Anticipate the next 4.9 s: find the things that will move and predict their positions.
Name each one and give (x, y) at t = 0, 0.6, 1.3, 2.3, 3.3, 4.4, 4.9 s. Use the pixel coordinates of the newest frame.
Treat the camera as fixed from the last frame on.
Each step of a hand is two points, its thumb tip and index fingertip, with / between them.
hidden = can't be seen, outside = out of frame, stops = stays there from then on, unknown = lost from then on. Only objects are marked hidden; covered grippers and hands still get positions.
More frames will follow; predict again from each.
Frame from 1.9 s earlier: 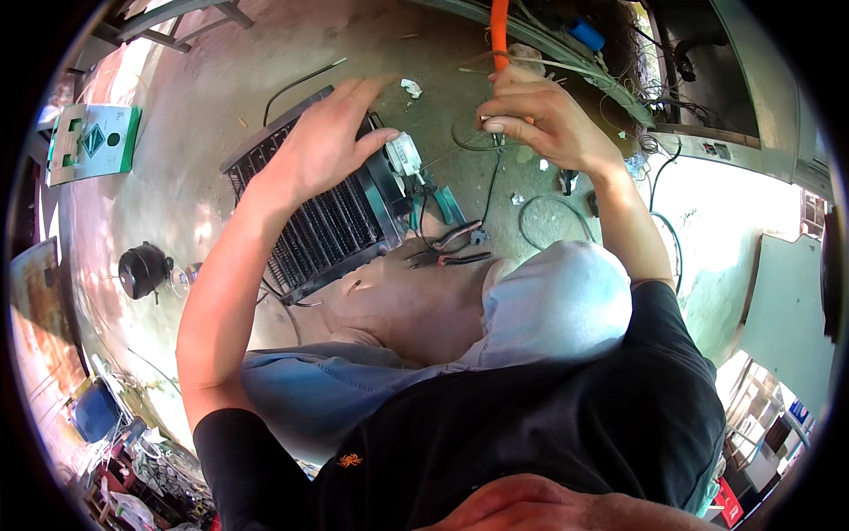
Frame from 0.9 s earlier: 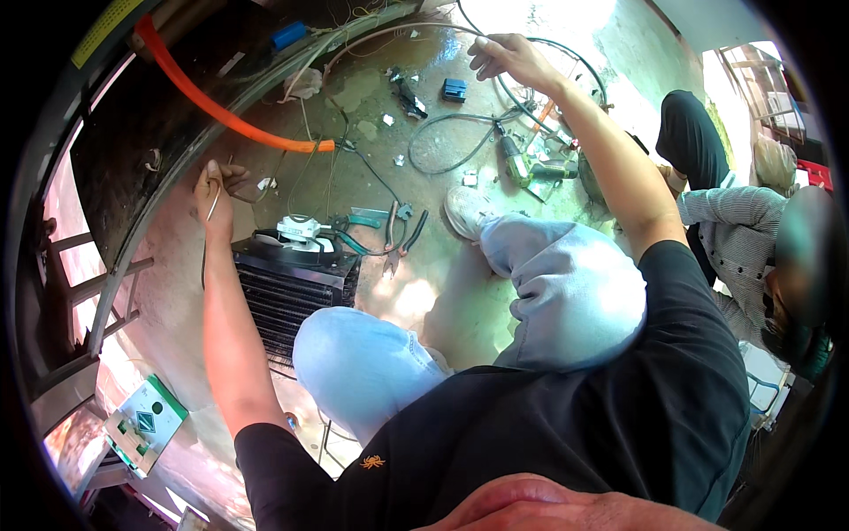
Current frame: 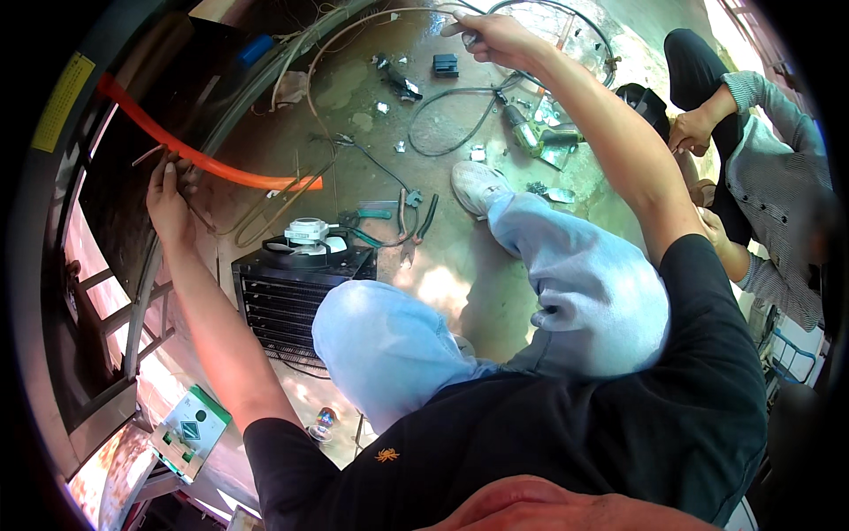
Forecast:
long curved copper tube: (365, 19) (324, 51) (397, 22) (411, 41) (322, 23) (350, 29) (379, 27)
short bent copper pipe: (165, 154) (178, 259) (178, 259) (178, 259) (178, 259) hidden hidden
left hand: (170, 165)/(176, 151) (207, 226)/(192, 225) (185, 391)/(190, 383) (321, 240)/(317, 234) (304, 222)/(299, 214) (164, 426)/(164, 428) (214, 235)/(214, 223)
right hand: (459, 19)/(445, 33) (471, 20)/(455, 27) (466, 45)/(449, 54) (473, 69)/(455, 73) outside/(465, 5) (474, 35)/(466, 39) (461, 48)/(453, 56)

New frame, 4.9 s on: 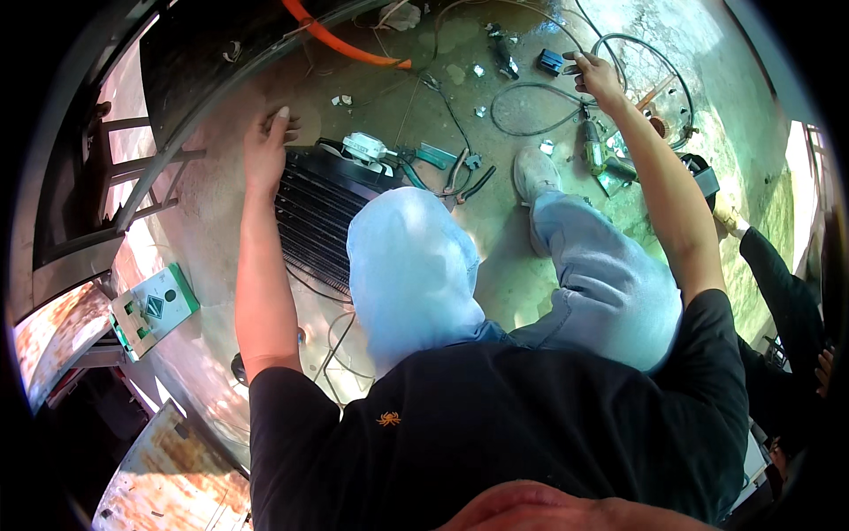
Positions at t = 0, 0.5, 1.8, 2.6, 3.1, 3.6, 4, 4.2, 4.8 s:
long curved copper tube: (520, 4) (509, 13) (499, 11) (480, 30) stops
short bent copper pipe: hidden (320, 31) (349, 55) (366, 57) (373, 65) stops
green cordless drill: (597, 155) (597, 155) (597, 155) (597, 155) (597, 155) (597, 155) (597, 155) (594, 154) (657, 144)
left hand: (280, 113)/(283, 104) (326, 33)/(313, 23) (337, 41)/(350, 37) (356, 45)/(366, 44) (362, 53)/(373, 57) (345, 50)/(365, 53) (327, 51)/(357, 56) (314, 58)/(345, 61) (390, 131)/(402, 130)
right hand: (573, 54)/(561, 58) (566, 62)/(555, 66) (576, 63)/(572, 59) (559, 74)/(563, 68) (581, 122)/(585, 118) (604, 136)/(604, 130) (614, 165)/(611, 145) (611, 168)/(610, 144) (633, 182)/(622, 161)

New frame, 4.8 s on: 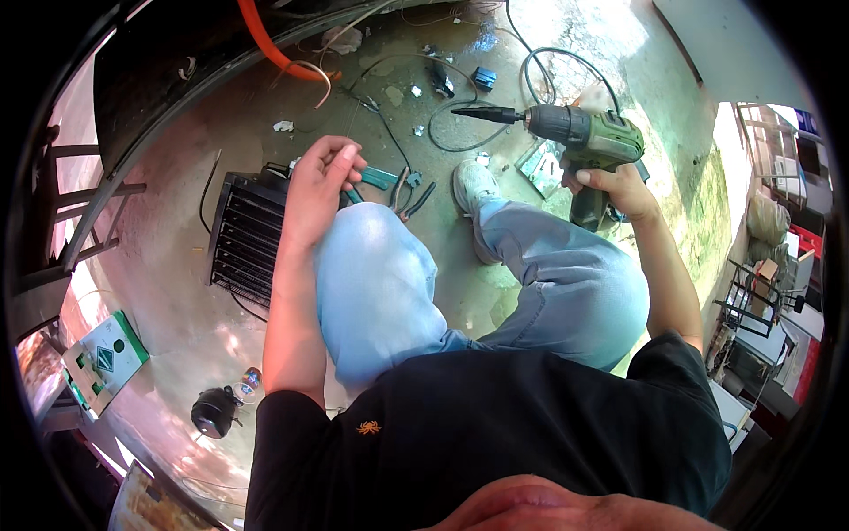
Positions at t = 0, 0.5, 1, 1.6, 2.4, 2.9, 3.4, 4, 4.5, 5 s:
green cordless drill: (600, 141) (434, 292) (508, 290) (527, 248) (605, 196) (641, 218) (662, 261) (672, 265) (675, 246) (627, 177)
crumpled metal scouring wad: (522, 206) (522, 206) (522, 206) (522, 206) (522, 206) (522, 206) (522, 206) (529, 181) (535, 154) (503, 133)
left hand: (350, 148)/(358, 147) (311, 167)/(340, 84) (302, 139)/(303, 68) (291, 134)/(309, 93) (377, 152)/(371, 140) (369, 177)/(362, 166) (361, 182)/(350, 172) (511, 206)/(514, 193) (534, 159)/(534, 149) (503, 114)/(514, 120)
right hand: (578, 178)/(564, 161) (549, 227)/(512, 193) (511, 240)/(501, 198) (544, 228)/(533, 190) (616, 234)/(627, 190) (629, 246)/(640, 227) (638, 274)/(648, 249) (640, 283)/(649, 257) (638, 261)/(647, 231) (605, 200)/(613, 165)

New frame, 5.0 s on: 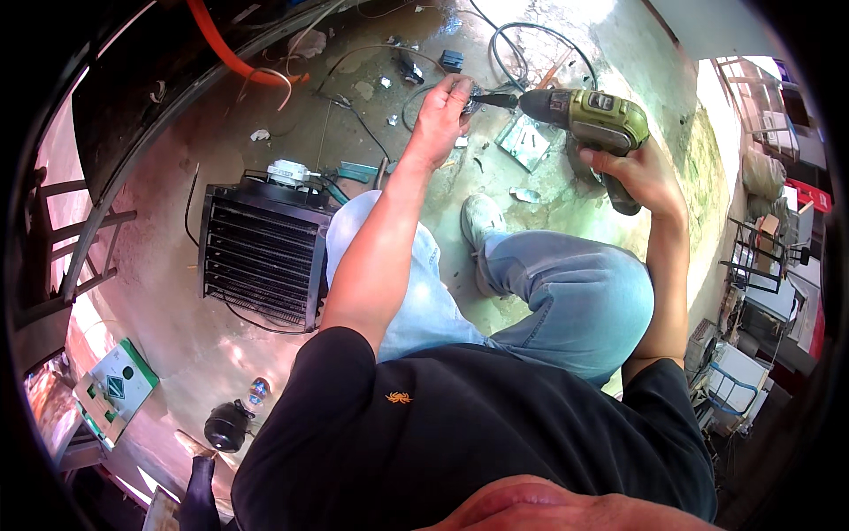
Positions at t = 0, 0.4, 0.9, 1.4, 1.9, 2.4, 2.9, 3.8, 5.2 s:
green cordless drill: (600, 119) (603, 129) (639, 148) (641, 146) (621, 132) (575, 93) (523, 176) (508, 140) hidden
crumpled metal scouring wad: (468, 102) (482, 102) (473, 130) (388, 130) stops
left hand: (466, 84)/(479, 89) (483, 85)/(487, 89) (482, 133)/(470, 126) (510, 171)/(509, 153) (517, 107)/(532, 93) (323, 85)/(304, 64) (331, 142)/(309, 121) (277, 247)/(258, 232) (261, 195)/(234, 177)
right hand: (585, 153)/(588, 117) (586, 164)/(588, 130) (616, 178)/(608, 154) (629, 184)/(610, 142) (623, 170)/(590, 148) (565, 124)/(557, 100) (537, 194)/(535, 161) (428, 62)/(426, 64) (441, 36)/(440, 46)

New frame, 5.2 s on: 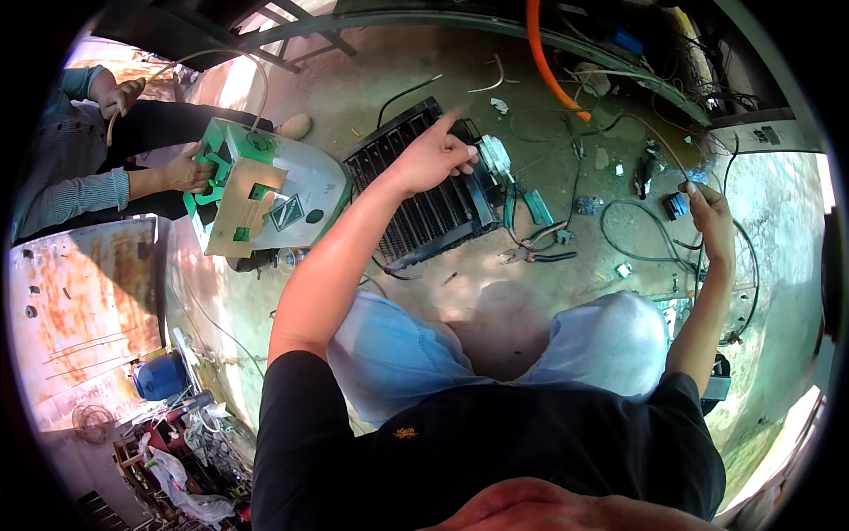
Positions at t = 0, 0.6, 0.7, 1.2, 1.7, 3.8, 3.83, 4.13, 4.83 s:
long curved copper tube: (646, 126) (650, 122) (651, 125) (652, 130) (656, 133) (664, 147) (665, 148) (674, 154) (660, 198)
thin tan refrigerant charging hose: (199, 53) (199, 53) (199, 53) (379, 58) (427, 48) (435, 38) (435, 38) (435, 41) (410, 29)
left hand: (466, 152)/(458, 116) (253, 158)/(268, 152) (251, 143)/(270, 140) (409, 63)/(430, 67) (437, 54)/(456, 69) (449, 38)/(456, 33) (449, 38)/(456, 33) (449, 39)/(453, 30) (428, 29)/(434, 21)
right hand: (688, 184)/(680, 190) (694, 190)/(683, 176) (693, 188)/(681, 174) (692, 193)/(678, 178) (691, 200)/(677, 187) (680, 213)/(662, 198) (680, 214)/(663, 199) (659, 244)/(663, 226) (624, 288)/(626, 277)

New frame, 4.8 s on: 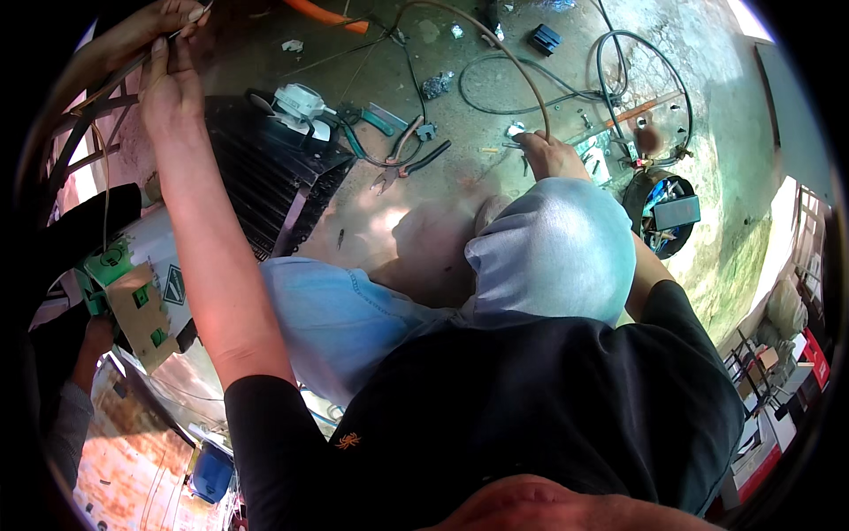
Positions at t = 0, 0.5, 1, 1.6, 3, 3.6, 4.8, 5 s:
long curved copper tube: (491, 36) (475, 9) (480, 11) (494, 27) (512, 22) (496, 3) (469, 2) outside
thin tan refrigerant charging hose: (143, 58) (150, 57) (154, 52) (138, 60) (142, 57) (141, 60) (133, 77) (128, 82)
left hand: (158, 44)/(163, 31) (164, 45)/(168, 33) (168, 39)/(170, 30) (158, 42)/(168, 29) (154, 45)/(164, 31) (159, 42)/(164, 29) (155, 58)/(153, 49) (145, 70)/(146, 61)
right hand: (522, 154)/(520, 140) (496, 128)/(526, 137) (496, 129)/(524, 140) (485, 133)/(519, 140) (496, 119)/(530, 131) (505, 115)/(536, 128) (503, 112)/(530, 122) (501, 106)/(528, 115)

